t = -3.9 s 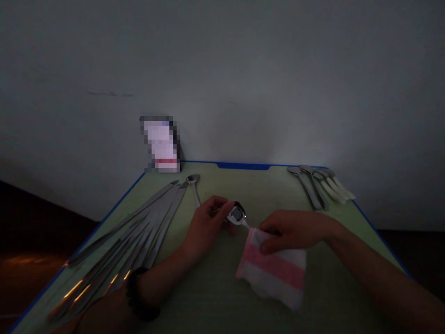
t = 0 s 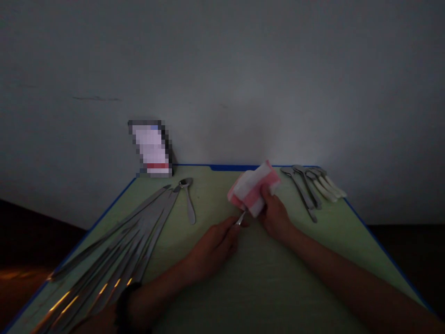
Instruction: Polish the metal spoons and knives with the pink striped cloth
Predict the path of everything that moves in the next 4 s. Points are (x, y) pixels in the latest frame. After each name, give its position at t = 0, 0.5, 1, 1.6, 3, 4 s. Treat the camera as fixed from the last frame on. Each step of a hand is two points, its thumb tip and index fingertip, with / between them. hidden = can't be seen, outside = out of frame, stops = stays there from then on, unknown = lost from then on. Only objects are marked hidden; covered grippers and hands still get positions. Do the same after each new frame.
pink and white striped cloth: (253, 187) (247, 182) (245, 192) (244, 199) (248, 195) (261, 190)
metal spoon: (241, 218) (241, 203) (241, 216) (240, 222) (243, 217) (243, 208)
left hand: (242, 227)/(249, 228) (237, 221)/(244, 222) (240, 226)/(247, 226) (242, 230)/(245, 234) (241, 227)/(244, 236) (240, 233)/(246, 226)
right hand: (264, 185)/(256, 191) (258, 191)/(255, 184) (256, 194)/(251, 192) (255, 194)/(248, 201) (258, 191)/(253, 207) (273, 177)/(259, 180)

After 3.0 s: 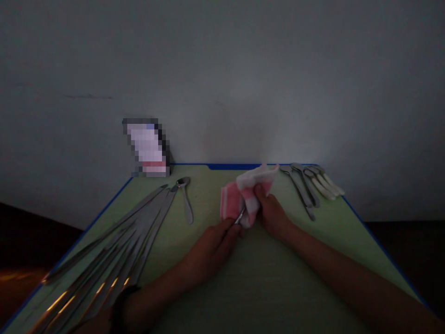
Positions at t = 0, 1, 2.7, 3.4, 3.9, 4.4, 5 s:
pink and white striped cloth: (246, 194) (258, 189) (247, 191) (245, 196) (247, 195) (248, 192) (249, 191)
left hand: (239, 227)/(242, 236) (237, 233)/(244, 225) (239, 232)/(245, 223) (241, 234)/(247, 224) (239, 231)/(246, 222) (240, 233)/(247, 225) (238, 228)/(245, 221)
right hand: (256, 190)/(251, 206) (271, 175)/(257, 179) (254, 201)/(251, 194) (255, 188)/(247, 191) (255, 192)/(248, 192) (256, 187)/(247, 191) (262, 191)/(255, 186)

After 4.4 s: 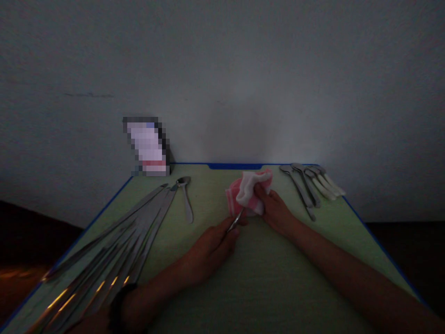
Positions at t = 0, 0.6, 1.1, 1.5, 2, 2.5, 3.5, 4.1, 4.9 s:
pink and white striped cloth: (248, 192) (249, 191) (247, 194) (256, 190) (248, 192) (253, 194) (254, 196) stops
metal spoon: (238, 217) (238, 213) (237, 220) (234, 201) (240, 205) (241, 206) (242, 210) stops
left hand: (240, 233)/(246, 225) (238, 228)/(244, 221) (240, 234)/(247, 226) (233, 223)/(238, 220) (236, 228)/(243, 222) (236, 229)/(243, 219) (239, 232)/(246, 225) stops
right hand: (256, 187)/(248, 191) (262, 191)/(255, 186) (254, 191)/(248, 193) (261, 185)/(256, 179) (262, 187)/(257, 181) (268, 180)/(256, 176) (268, 182)/(262, 183) stops

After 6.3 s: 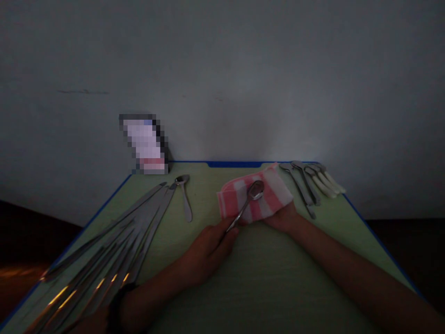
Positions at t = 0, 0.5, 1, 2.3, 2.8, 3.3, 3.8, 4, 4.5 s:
pink and white striped cloth: (255, 197) (255, 197) hidden (245, 204) (241, 204) (244, 197) (240, 203) stops
metal spoon: (242, 211) (242, 210) (242, 211) (238, 220) (240, 224) (238, 220) (239, 229) (244, 222) (242, 220)
left hand: (239, 233)/(246, 229) (239, 233)/(246, 227) (238, 232)/(245, 229) (240, 233)/(247, 229) (243, 235)/(247, 236) (240, 234)/(247, 231) (239, 252)/(247, 235) (243, 245)/(243, 256) (241, 236)/(234, 253)

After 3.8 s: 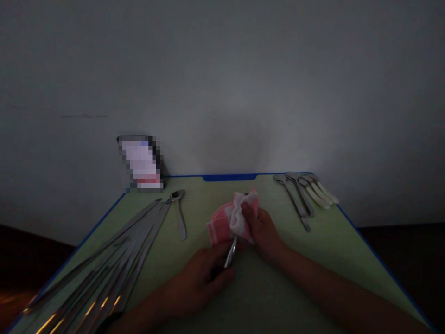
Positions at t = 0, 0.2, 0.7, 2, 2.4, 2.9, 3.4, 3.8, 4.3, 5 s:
pink and white striped cloth: (234, 219) (235, 217) (233, 217) (250, 247) (261, 265) (275, 254) (281, 240) (285, 240) (281, 258) (295, 243)
metal spoon: (233, 247) (238, 239) (237, 237) (223, 227) (224, 256) (237, 240) (246, 227) (249, 230) (240, 248) (252, 236)
left hand: (233, 273)/(242, 253) (237, 264)/(238, 276) (236, 254)/(229, 273) (215, 230)/(227, 234) (226, 237)/(239, 237) (222, 232)/(232, 236) (223, 236)/(234, 226) (231, 250)/(236, 225) (236, 266)/(240, 236) (236, 254)/(241, 241)
right hand: (245, 206)/(241, 219) (248, 203)/(243, 215) (251, 200)/(241, 209) (240, 238)/(242, 244) (249, 256)/(251, 261) (259, 244)/(263, 249) (265, 233)/(268, 235) (276, 232)/(279, 232) (262, 245)/(269, 250) (276, 235)/(283, 241)

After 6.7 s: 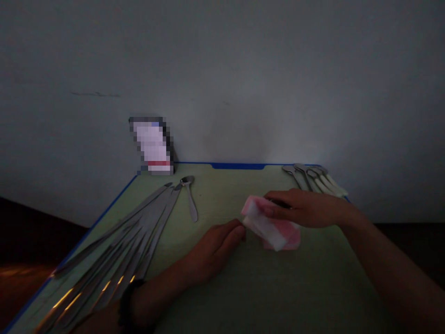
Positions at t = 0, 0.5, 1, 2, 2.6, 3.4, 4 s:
pink and white striped cloth: (271, 225) (273, 241) (261, 222) (250, 239) (292, 239) (253, 231) (252, 237)
metal spoon: (251, 227) (247, 226) hidden hidden (250, 224) (233, 204) (225, 206)
left hand: (243, 229)/(245, 245) (242, 227)/(244, 245) (233, 226)/(239, 232) (239, 233)/(243, 230) (241, 233)/(240, 234) (234, 212)/(231, 205) (226, 205)/(227, 207)
right hand: (268, 215)/(271, 219) (274, 232)/(263, 239) (265, 220)/(262, 211) (248, 230)/(251, 230) (271, 222)/(272, 227) (247, 210)/(251, 218) (243, 213)/(251, 223)

